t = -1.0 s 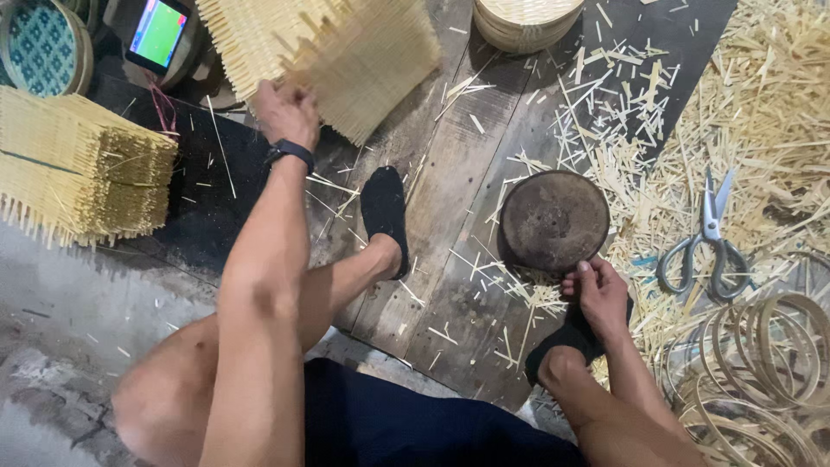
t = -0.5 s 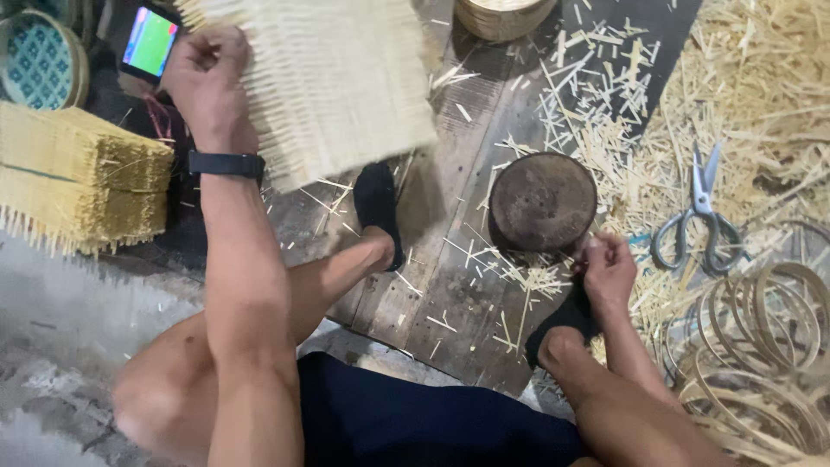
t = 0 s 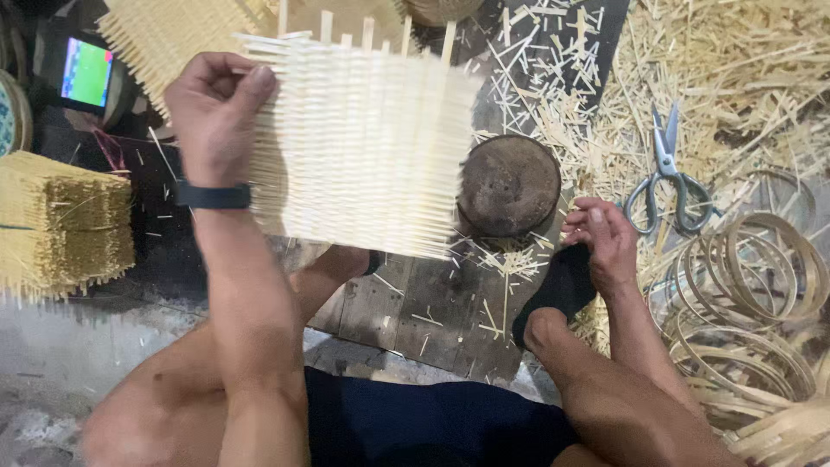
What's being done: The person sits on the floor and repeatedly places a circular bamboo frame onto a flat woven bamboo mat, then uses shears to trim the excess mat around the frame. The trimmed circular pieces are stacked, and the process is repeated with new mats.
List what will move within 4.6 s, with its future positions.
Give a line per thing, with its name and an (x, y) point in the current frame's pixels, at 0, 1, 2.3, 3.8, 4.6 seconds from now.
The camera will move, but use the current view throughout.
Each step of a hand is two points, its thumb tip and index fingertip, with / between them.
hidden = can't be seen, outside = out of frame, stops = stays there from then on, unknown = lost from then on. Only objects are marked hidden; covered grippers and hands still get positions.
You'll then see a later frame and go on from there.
square woven bamboo mat: (357, 145) (507, 191) (514, 185) (508, 172) (508, 172)
left hand: (268, 73)/(253, 64) (328, 31)/outside (467, 176)/(457, 163) (543, 269)/(540, 262) (649, 262)/(667, 257)
right hand: (597, 210)/(580, 203) (556, 200)/(563, 195) (564, 190)/(574, 184) (751, 283)/(764, 287) (596, 246)/(604, 241)

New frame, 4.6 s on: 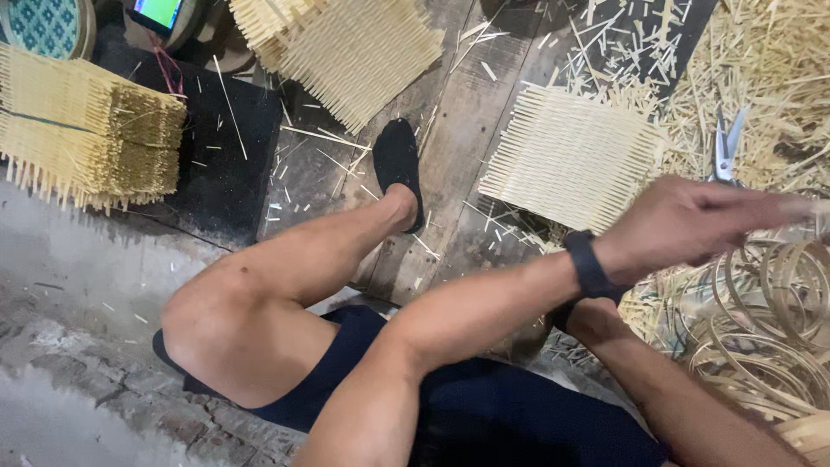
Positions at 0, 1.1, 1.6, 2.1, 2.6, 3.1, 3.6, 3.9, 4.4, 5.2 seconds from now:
circular bamboo frame: hidden (629, 126) (606, 166) (609, 169) (616, 128) (595, 134) (576, 154) (574, 152) (572, 161) (576, 166)
left hand: (765, 218)/(770, 223) (543, 68)/(554, 92) (582, 69)/(565, 97) (592, 82)/(575, 103) (540, 71)/(540, 101) (532, 96)/(533, 106) (523, 135)/(519, 127) (523, 137)/(519, 131) (519, 146)/(514, 137) (590, 127)/(592, 117)
right hand: (675, 222)/(684, 218) (755, 110)/(712, 112) (691, 124)/(669, 162) (702, 140)/(670, 174) (723, 141)/(674, 156) (663, 155)/(659, 152) (629, 167)/(638, 160) (627, 166)/(638, 161) (627, 173)/(633, 170) (539, 204)/(557, 215)

